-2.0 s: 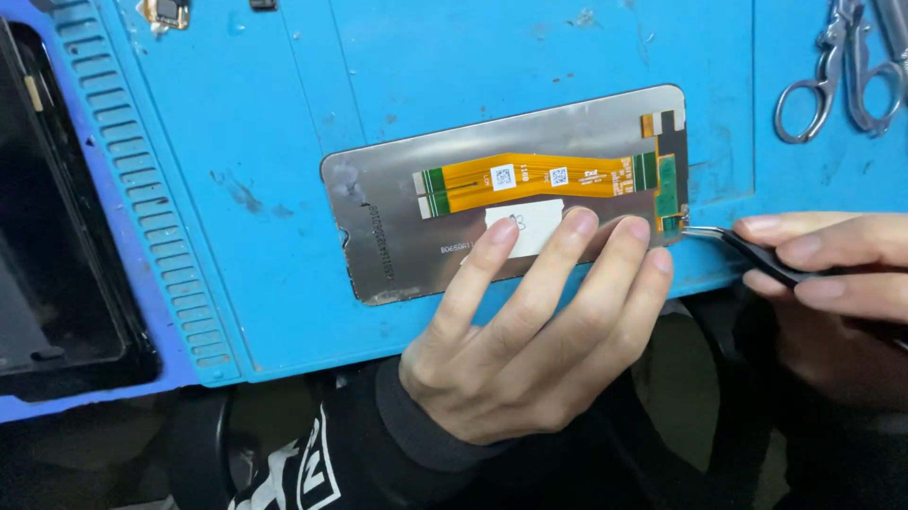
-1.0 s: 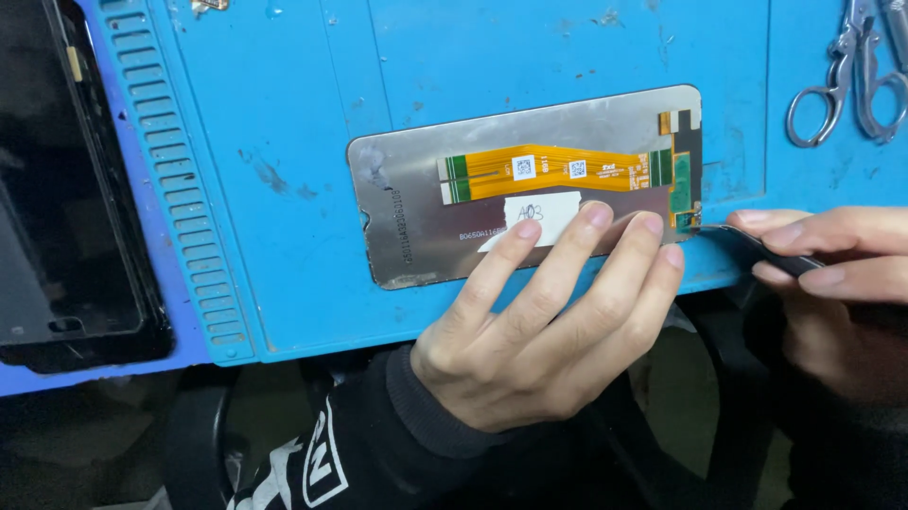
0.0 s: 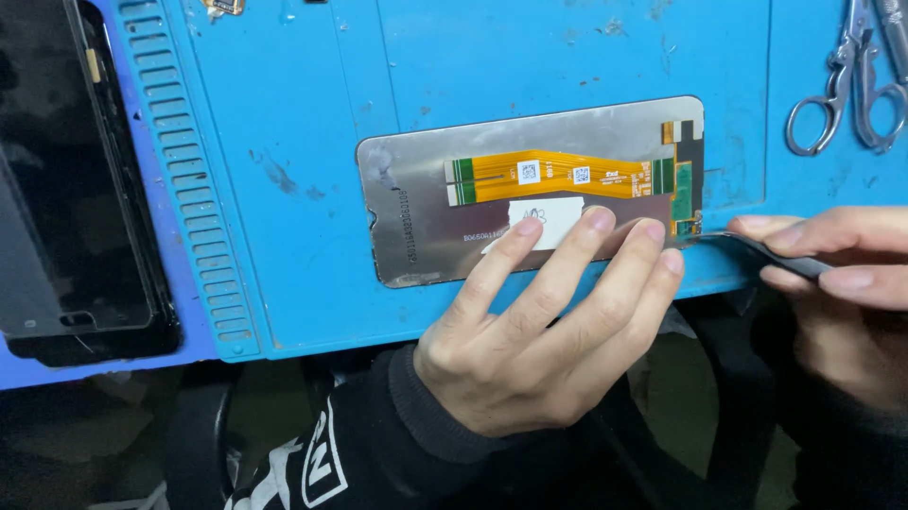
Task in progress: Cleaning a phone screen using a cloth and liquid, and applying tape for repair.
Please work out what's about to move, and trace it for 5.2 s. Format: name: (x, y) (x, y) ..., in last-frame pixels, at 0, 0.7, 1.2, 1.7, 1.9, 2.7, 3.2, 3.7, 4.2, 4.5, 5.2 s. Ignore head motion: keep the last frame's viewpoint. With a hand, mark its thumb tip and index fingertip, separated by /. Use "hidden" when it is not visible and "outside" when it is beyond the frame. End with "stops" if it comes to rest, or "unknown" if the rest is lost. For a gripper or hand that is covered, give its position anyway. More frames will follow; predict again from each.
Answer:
right hand: (779, 260)/(782, 253) (755, 258)/(755, 249) (749, 257)/(752, 243) (764, 255)/(763, 235) (754, 262)/(758, 246) (784, 258)/(786, 242) (782, 246)/(774, 246) (771, 232)/(780, 258) (768, 232)/(755, 278) (756, 235)/(746, 277) (766, 230)/(746, 271)

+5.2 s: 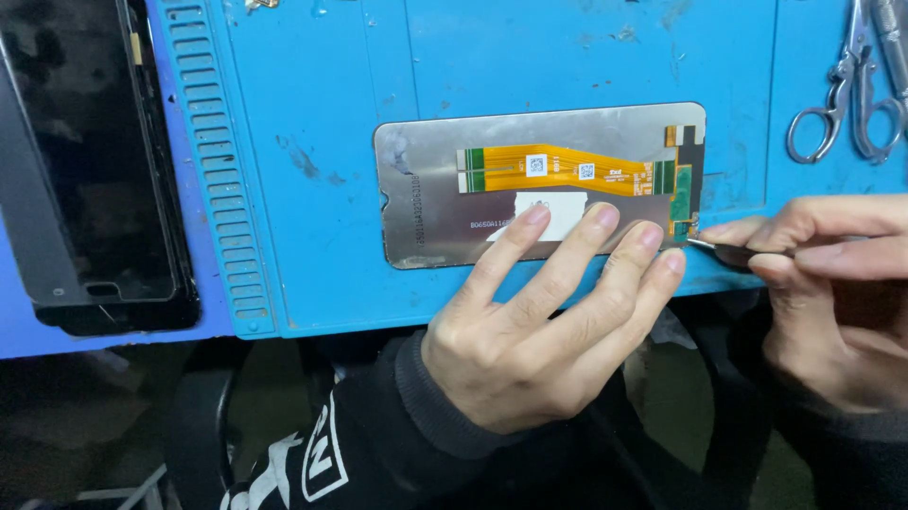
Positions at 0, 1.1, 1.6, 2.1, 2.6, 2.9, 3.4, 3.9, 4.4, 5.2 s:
black tweezers with metal tips: (785, 256) (784, 254) (786, 258) (790, 256) (805, 238) (795, 245) (790, 251) (787, 237) (784, 240) (806, 262)
right hand: (769, 234)/(749, 274) (767, 240)/(749, 265) (780, 241)/(764, 272) (769, 234)/(766, 260) (802, 225)/(795, 240) (796, 251)/(812, 261) (800, 250)/(816, 249) (792, 233)/(809, 226) (786, 237)/(806, 232) (804, 260)/(806, 253)

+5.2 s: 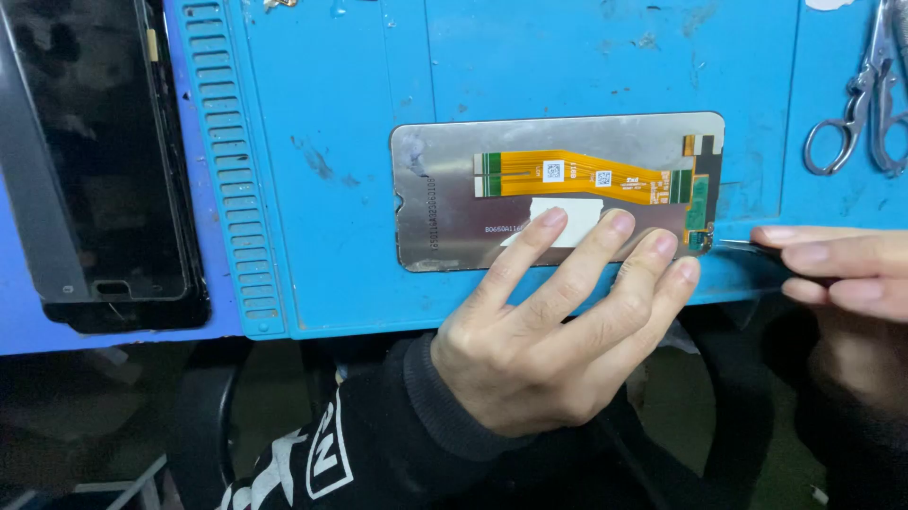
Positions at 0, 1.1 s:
right hand: (812, 268)/(815, 261) (805, 303)/(826, 288)

